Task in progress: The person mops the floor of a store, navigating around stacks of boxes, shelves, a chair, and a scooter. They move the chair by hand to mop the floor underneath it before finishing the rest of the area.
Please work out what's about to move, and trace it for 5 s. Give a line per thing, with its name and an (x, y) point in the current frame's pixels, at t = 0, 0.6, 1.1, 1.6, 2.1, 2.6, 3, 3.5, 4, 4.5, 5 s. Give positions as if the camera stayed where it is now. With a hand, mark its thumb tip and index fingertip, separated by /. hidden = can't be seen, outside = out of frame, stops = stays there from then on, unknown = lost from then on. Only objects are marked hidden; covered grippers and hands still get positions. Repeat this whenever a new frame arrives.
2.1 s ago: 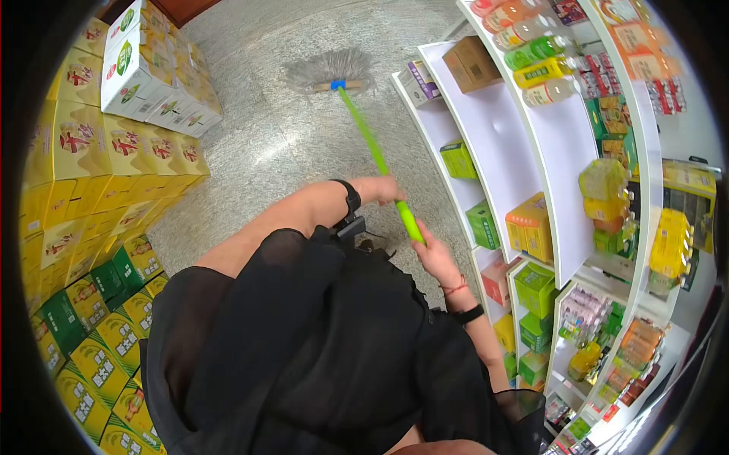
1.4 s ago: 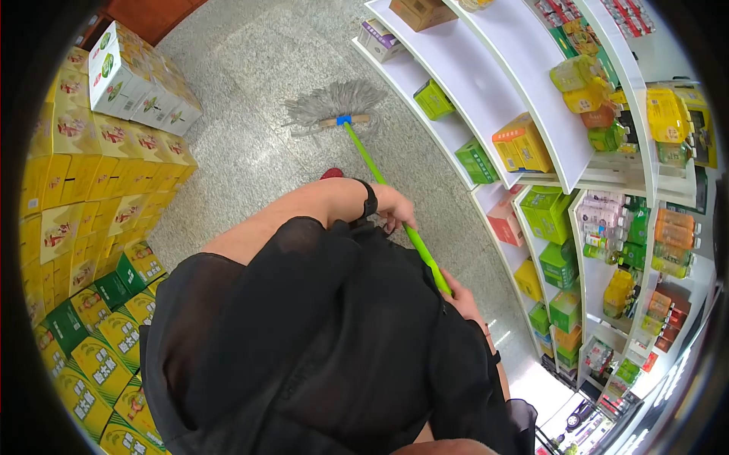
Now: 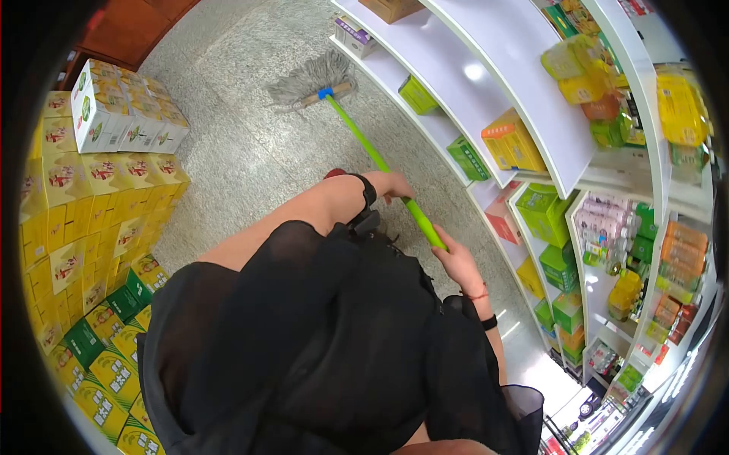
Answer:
string mop with green handle: (358, 133) (395, 191) (324, 75) (314, 61) (404, 151) (430, 197) (367, 126) (336, 96) (390, 204) (390, 271) (387, 249)
left hand: (416, 197)/(403, 195) (447, 251)/(440, 248) (367, 112)/(361, 112) (355, 106)/(357, 94) (456, 198)/(448, 196) (480, 241)/(470, 245) (415, 157)/(409, 156) (389, 125)/(377, 129) (415, 250)/(403, 240) (400, 365)/(392, 351) (398, 348)/(384, 332)
right hand: (435, 250)/(437, 226) (473, 314)/(475, 292) (385, 146)/(386, 127) (377, 121)/(375, 101) (490, 258)/(488, 235) (515, 300)/(514, 276) (453, 210)/(448, 188) (400, 160)/(396, 140) (455, 235)/(444, 229) (403, 283)/(404, 277) (387, 268)/(393, 262)

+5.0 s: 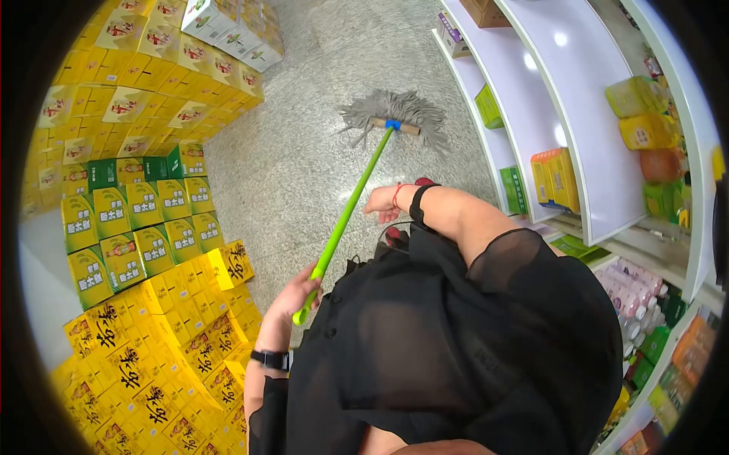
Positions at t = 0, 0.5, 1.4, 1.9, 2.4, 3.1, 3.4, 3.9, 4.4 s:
string mop with green handle: (363, 181) (404, 64) (349, 231) (328, 215) (285, 115) (305, 223) (329, 286) (275, 266) (208, 217)
left hand: (320, 281)/(320, 263) (396, 111)/(389, 109) (360, 344)/(353, 329) (346, 320)/(341, 307) (294, 149)/(297, 147) (345, 316)/(340, 305) (390, 373)/(383, 362) (320, 332)/(321, 323) (218, 237)/(223, 235)
right hand: (363, 211)/(375, 214) (388, 94)/(392, 108) (350, 291)/(361, 288) (336, 272)/(352, 273) (301, 139)/(306, 144) (333, 277)/(348, 274) (363, 333)/(375, 327) (308, 303)/(321, 297) (224, 231)/(233, 227)

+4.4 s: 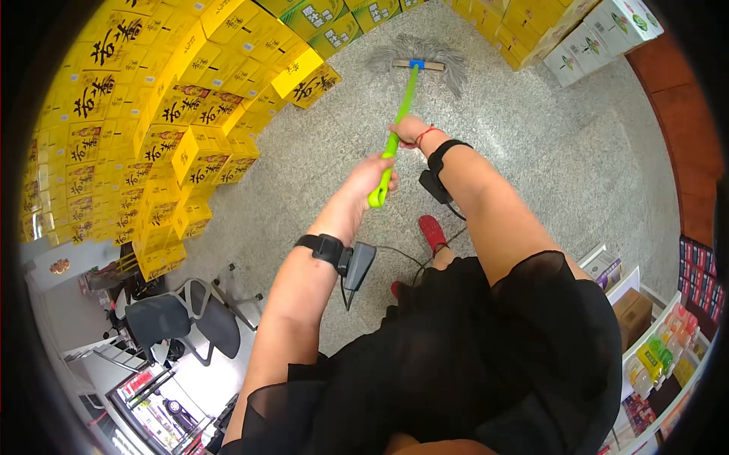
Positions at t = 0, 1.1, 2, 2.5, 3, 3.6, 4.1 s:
string mop with green handle: (406, 106) (328, 324) (328, 122) (314, 188) (290, 328) (257, 298) (219, 223)
left hand: (393, 159)/(394, 156) (318, 412)/(317, 396) (319, 186)/(324, 179) (303, 284)/(303, 266) (304, 404)/(300, 391) (269, 369)/(271, 356) (221, 275)/(227, 266)
right hand: (386, 126)/(395, 138) (321, 369)/(332, 361) (329, 149)/(335, 158) (313, 234)/(322, 238) (295, 367)/(308, 363) (265, 332)/(277, 327) (229, 244)/(238, 249)

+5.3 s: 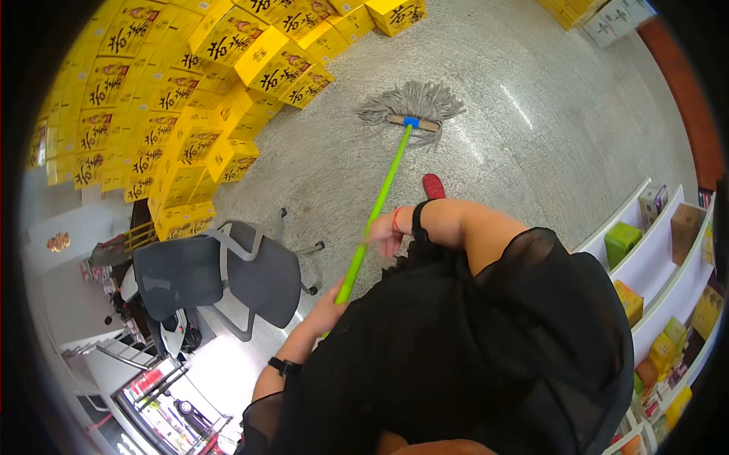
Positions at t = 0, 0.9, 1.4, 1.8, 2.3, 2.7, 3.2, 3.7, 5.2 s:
string mop with green handle: (391, 175) (429, 65) (373, 166) (380, 217) (511, 214) (551, 220) (455, 243) (412, 267) (421, 326)
left hand: (349, 302)/(341, 276) (403, 128)/(398, 113) (297, 260)/(302, 234) (280, 291)/(290, 267) (441, 259)/(450, 236) (508, 261)/(512, 245) (349, 287)/(360, 260) (287, 290)/(305, 270) (326, 345)/(341, 325)
right hand: (361, 240)/(375, 249) (404, 99)/(409, 107) (321, 218)/(339, 221) (317, 252)/(330, 261) (464, 216)/(458, 225) (514, 210)/(507, 221) (378, 247)/(384, 259) (348, 276)/(355, 271) (364, 319)/(369, 316)

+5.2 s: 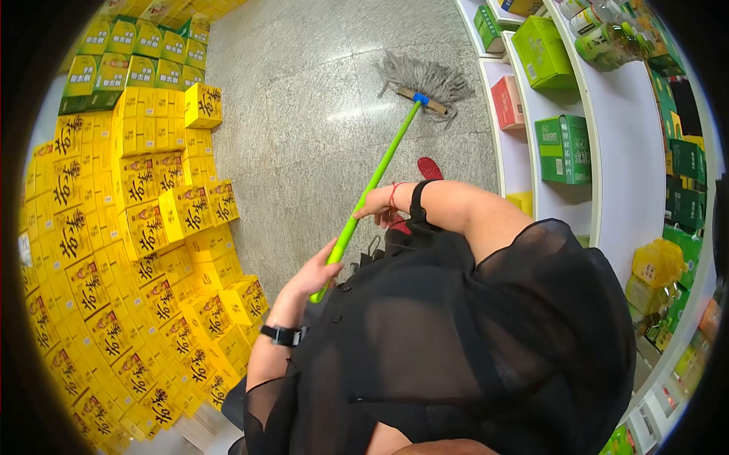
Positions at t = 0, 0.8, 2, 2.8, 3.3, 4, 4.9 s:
string mop with green handle: (390, 154) (424, 158) (391, 299) (339, 211) (318, 186) (364, 313) (312, 291)
left hand: (342, 267)/(337, 239) (384, 260)/(381, 232) (402, 389)/(391, 372) (367, 277)/(361, 261) (344, 214)/(349, 206) (394, 307)/(402, 298) (363, 257)/(363, 264)
right hand: (355, 216)/(370, 217) (399, 203)/(403, 209) (390, 350)/(401, 346) (349, 240)/(356, 240) (343, 230)/(342, 231) (447, 356)/(441, 345) (404, 322)/(386, 302)

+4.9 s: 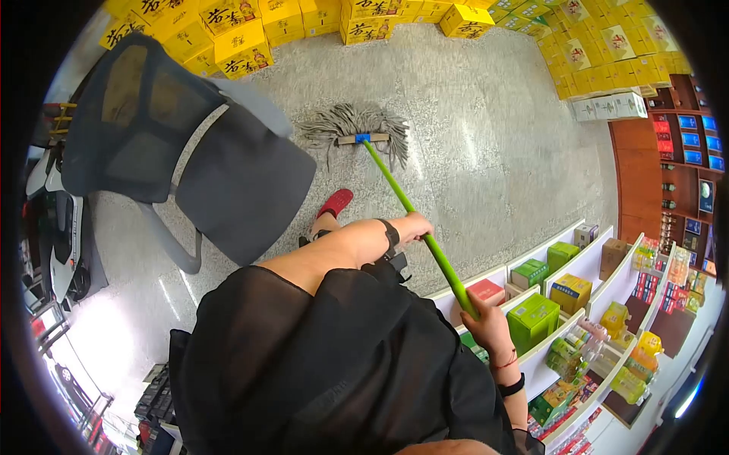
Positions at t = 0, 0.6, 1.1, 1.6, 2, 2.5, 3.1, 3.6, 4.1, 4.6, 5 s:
string mop with green handle: (394, 184) (347, 61) (357, 144) (363, 275) (351, 228) (337, 194) (298, 326) (277, 360) (311, 307) (268, 329) (213, 366)
left hand: (432, 234)/(425, 235) (366, 95)/(362, 98) (388, 189)/(380, 192) (391, 327)/(382, 322) (376, 268)/(368, 270) (352, 229)/(347, 233) (301, 363)/(295, 356) (278, 383)/(271, 372) (305, 324)/(297, 319) (266, 346)/(258, 335) (200, 379)/(196, 369)
right hand: (465, 314)/(470, 291) (385, 122)/(390, 113) (402, 253)/(409, 231) (397, 401)/(405, 383) (368, 346)/(378, 329) (335, 289)/(349, 277) (276, 409)/(289, 400) (237, 432)/(250, 428) (264, 358)/(280, 354) (217, 382)/(232, 382) (163, 397)/(174, 399)

